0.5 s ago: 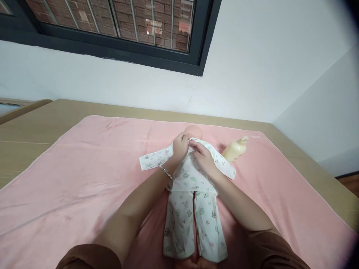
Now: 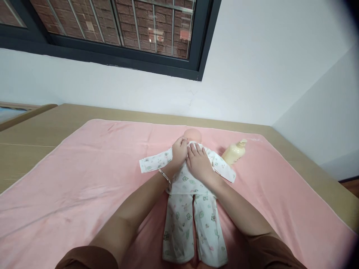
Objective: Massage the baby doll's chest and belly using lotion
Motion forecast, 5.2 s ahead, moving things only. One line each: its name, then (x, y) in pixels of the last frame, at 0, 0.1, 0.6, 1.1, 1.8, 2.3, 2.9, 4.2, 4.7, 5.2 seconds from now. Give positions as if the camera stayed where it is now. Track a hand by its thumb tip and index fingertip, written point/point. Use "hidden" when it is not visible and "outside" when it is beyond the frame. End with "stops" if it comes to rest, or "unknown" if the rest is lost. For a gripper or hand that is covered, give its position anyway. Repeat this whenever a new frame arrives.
left hand: (185, 140)/(189, 142) (186, 140)/(189, 142) (187, 142)/(190, 141) (185, 145)/(189, 142) (183, 151)/(188, 149) (186, 150)/(187, 146) (190, 152)/(189, 145) (190, 153)/(190, 152) (191, 154)/(194, 150) (190, 153)/(192, 145)
right hand: (188, 156)/(188, 146) (187, 157)/(185, 146) (189, 156)/(191, 144) (186, 165)/(190, 149) (195, 155)/(189, 150) (195, 152)/(197, 146) (195, 153)/(195, 144) (196, 155)/(194, 151) (197, 155)/(193, 150) (196, 155)/(193, 146)

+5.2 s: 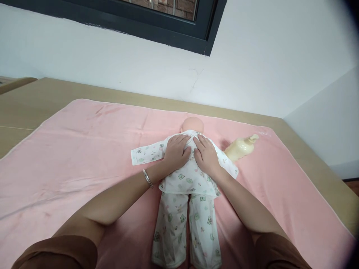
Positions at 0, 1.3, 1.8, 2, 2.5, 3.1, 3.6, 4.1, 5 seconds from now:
left hand: (189, 147)/(192, 138) (188, 147)/(192, 141) (190, 149)/(191, 149) (188, 147)/(190, 139) (189, 149)/(191, 149) (192, 147)/(195, 143) (191, 147)/(194, 140) (188, 146)/(190, 139) (187, 146)/(189, 138)
right hand: (196, 149)/(192, 138) (197, 150)/(193, 141) (199, 151)/(193, 147) (198, 150)/(194, 140) (199, 151)/(192, 145) (198, 150)/(192, 142) (197, 150)/(192, 140) stops

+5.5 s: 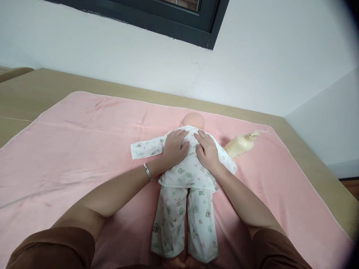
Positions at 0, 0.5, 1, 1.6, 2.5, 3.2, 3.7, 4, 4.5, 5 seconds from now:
left hand: (187, 141)/(189, 133) (186, 141)/(189, 133) (187, 141)/(189, 133) (187, 141)/(189, 133) (186, 141)/(189, 133) (188, 143)/(190, 139) (190, 143)/(192, 135) (189, 143)/(190, 137) (190, 143)/(191, 141) (190, 142)/(190, 141)

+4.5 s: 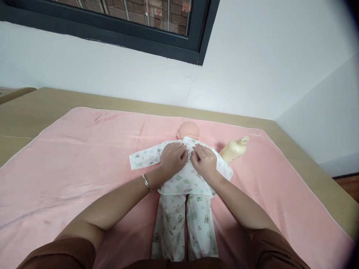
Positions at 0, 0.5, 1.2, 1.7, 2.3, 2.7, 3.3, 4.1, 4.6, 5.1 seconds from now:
left hand: (186, 150)/(187, 149) (186, 150)/(186, 148) (185, 149)/(186, 141) (185, 150)/(187, 142) (186, 150)/(187, 141) (185, 149)/(188, 144) (186, 149)/(190, 144) (186, 151)/(189, 149) (187, 151)/(187, 151) (186, 150)/(189, 144)

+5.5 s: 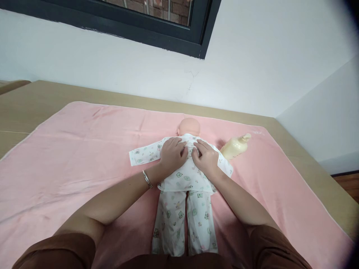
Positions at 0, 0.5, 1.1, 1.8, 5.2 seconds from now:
left hand: (186, 147)/(187, 145) (184, 145)/(186, 136) (181, 145)/(183, 134) (182, 144)/(183, 135) (213, 169)/(222, 165)
right hand: (195, 149)/(193, 144) (193, 148)/(192, 135) (189, 152)/(188, 139) (187, 154)/(186, 141) (197, 226)/(205, 183)

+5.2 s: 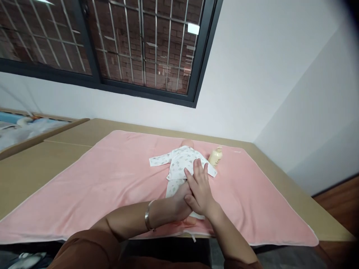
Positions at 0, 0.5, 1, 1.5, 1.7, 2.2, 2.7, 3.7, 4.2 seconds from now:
left hand: (193, 169)/(204, 168) (177, 139)/(188, 136) (183, 145)/(185, 144) (183, 150)/(184, 146) (184, 150)/(186, 147) (187, 152)/(187, 148) (187, 152)/(187, 150) stops
right hand: (181, 198)/(185, 173) (189, 194)/(185, 174) (187, 154)/(183, 149) (187, 155)/(187, 151) (186, 158)/(184, 152) (187, 159)/(186, 152) (188, 158)/(191, 152) (192, 154)/(191, 155) (189, 153)/(190, 152)

